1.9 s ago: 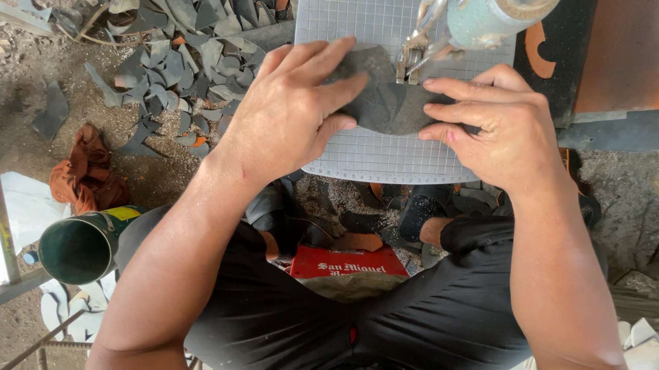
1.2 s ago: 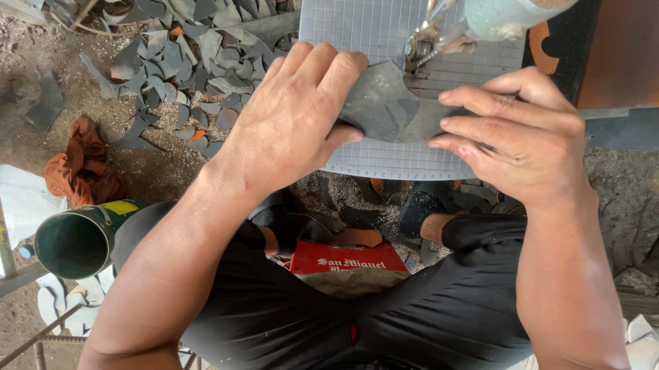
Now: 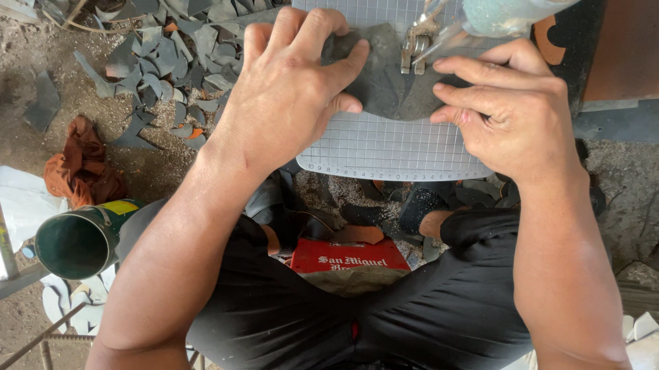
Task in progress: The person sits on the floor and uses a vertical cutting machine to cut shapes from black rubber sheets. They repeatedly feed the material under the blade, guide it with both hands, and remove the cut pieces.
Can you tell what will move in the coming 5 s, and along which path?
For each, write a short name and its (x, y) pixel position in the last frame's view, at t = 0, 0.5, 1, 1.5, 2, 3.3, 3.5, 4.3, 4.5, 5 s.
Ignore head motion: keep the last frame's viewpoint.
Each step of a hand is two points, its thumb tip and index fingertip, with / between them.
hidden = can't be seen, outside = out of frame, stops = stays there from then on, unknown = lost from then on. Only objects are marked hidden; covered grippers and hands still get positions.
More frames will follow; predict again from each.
dusty gray-black rubber piece: (399, 84) (402, 80) (402, 77) (406, 77) (404, 81) (405, 84) (406, 83) (395, 82) (398, 79) (396, 67)
left hand: (351, 111)/(356, 55) (366, 111)/(355, 57) (374, 112)/(356, 60) (394, 117)/(360, 73) (393, 146)/(351, 77) (421, 154)/(417, 111) (426, 153)/(420, 107) (378, 211)/(364, 91) (382, 211)/(370, 94) (387, 190)/(384, 92)
right hand: (457, 100)/(439, 87) (469, 83)/(451, 75) (472, 58)/(469, 57) (482, 22)/(480, 22) (474, 38)/(474, 25) (449, 76)/(441, 57) (450, 72)/(439, 59) (385, 128)/(416, 100) (392, 117)/(418, 95) (409, 110)/(426, 74)

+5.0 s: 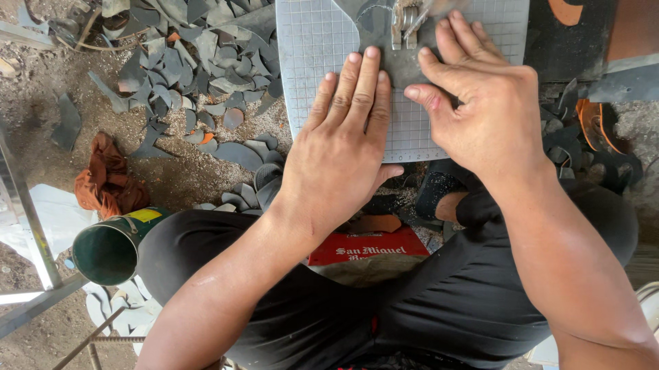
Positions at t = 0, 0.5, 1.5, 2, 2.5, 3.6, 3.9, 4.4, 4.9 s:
dusty gray-black rubber piece: (391, 46) (379, 18) outside outside outside (650, 86) hidden hidden hidden
left hand: (395, 175)/(381, 74) (399, 169)/(388, 61) (408, 193)/(369, 37) (406, 191)/(369, 31) (402, 192)/(367, 30) (291, 171)/(257, 154) (369, 153)/(343, 138) (364, 163)/(345, 154) (366, 195)/(354, 190)
right hand: (409, 90)/(423, 50) (428, 74)/(427, 35) (439, 45)/(425, 24) (435, 35)/(425, 27) (436, 26)/(424, 30) (627, 90)/(625, 72) (580, 119)/(588, 83) (561, 124)/(567, 84) (529, 104)/(526, 60)

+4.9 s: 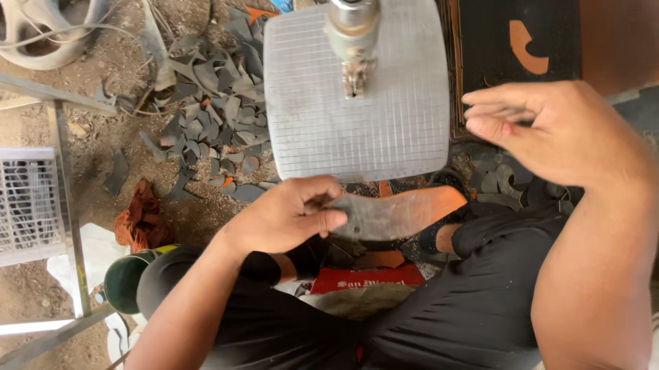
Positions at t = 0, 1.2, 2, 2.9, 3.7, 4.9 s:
curved black rubber piece with orange backing: (389, 215) (378, 121) (381, 110) (380, 106) (378, 98) (377, 92)
left hand: (345, 215)/(336, 211) (349, 156)/(342, 132) (337, 129)/(337, 108) (330, 101)/(318, 62) unknown
right hand: (473, 133)/(468, 100) (411, 143)/(406, 110) (417, 120)/(408, 97) (392, 131)/(407, 105) (370, 125)/(395, 102) (387, 158)/(394, 119)

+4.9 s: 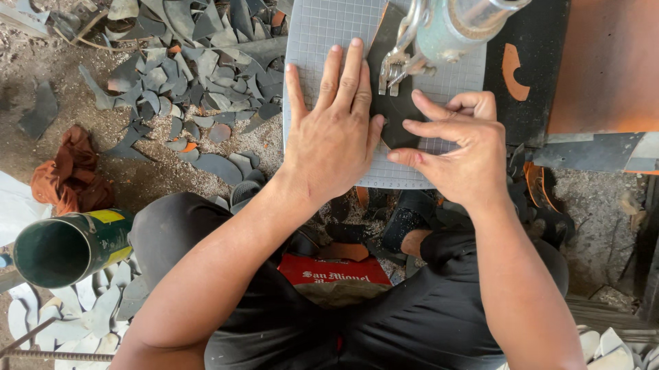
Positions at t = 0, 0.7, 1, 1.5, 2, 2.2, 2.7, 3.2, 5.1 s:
curved black rubber piece with orange backing: (396, 90) (392, 95) (392, 94) (396, 82) (398, 79) (399, 76) (406, 68) (410, 66) (501, 70)
left hand: (377, 118)/(358, 64) (361, 91)/(380, 40) (361, 81)/(383, 33) (397, 136)/(361, 90) (384, 123)/(362, 78) (381, 118)/(364, 73) (378, 107)/(370, 64) (379, 99)/(374, 52) unknown
right hand: (392, 161)/(407, 122) (359, 142)/(385, 115) (354, 130)/(382, 109) (429, 88)/(427, 65) (433, 65)/(426, 56) (437, 64)/(428, 58) (444, 64)/(433, 60) (429, 73)/(441, 59) (465, 64)/(505, 46)

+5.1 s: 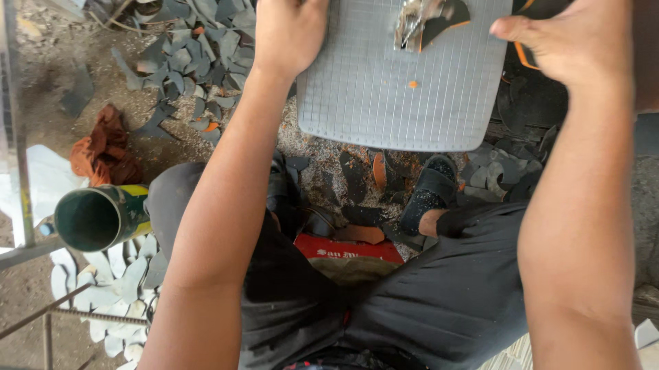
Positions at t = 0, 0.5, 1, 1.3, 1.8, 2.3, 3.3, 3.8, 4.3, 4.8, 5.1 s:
curved black rubber piece with traced outline: hidden hidden (271, 165) (299, 178) (387, 166) (407, 84) (418, 76) (417, 70) stops

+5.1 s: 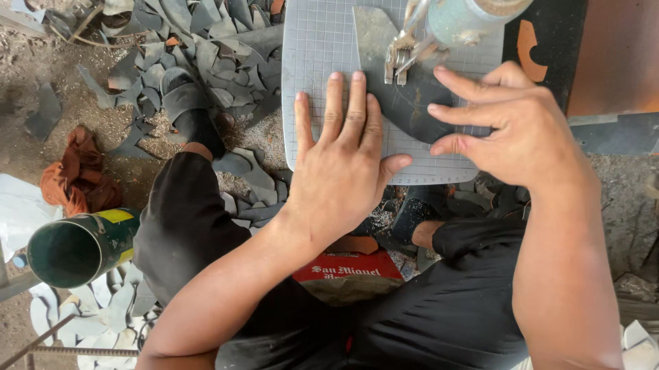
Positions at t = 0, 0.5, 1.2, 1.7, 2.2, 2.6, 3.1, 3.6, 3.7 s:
curved black rubber piece with traced outline: (406, 90) (405, 92) (407, 89) (408, 87) (405, 83) (412, 76) (412, 74) (420, 69) (420, 67)
left hand: (405, 156)/(367, 99) (408, 139)/(366, 87) (379, 111)/(364, 54) (372, 94)/(373, 39) (370, 76)/(376, 20) (401, 126)/(378, 92) (382, 110)/(378, 75) (378, 90)/(381, 62) (378, 85)/(383, 59)
right hand: (438, 150)/(433, 106) (417, 156)/(428, 112) (383, 152)/(406, 116) (380, 143)/(403, 112) (373, 136)/(397, 95) (431, 107)/(437, 66) (419, 99)/(439, 67) stops

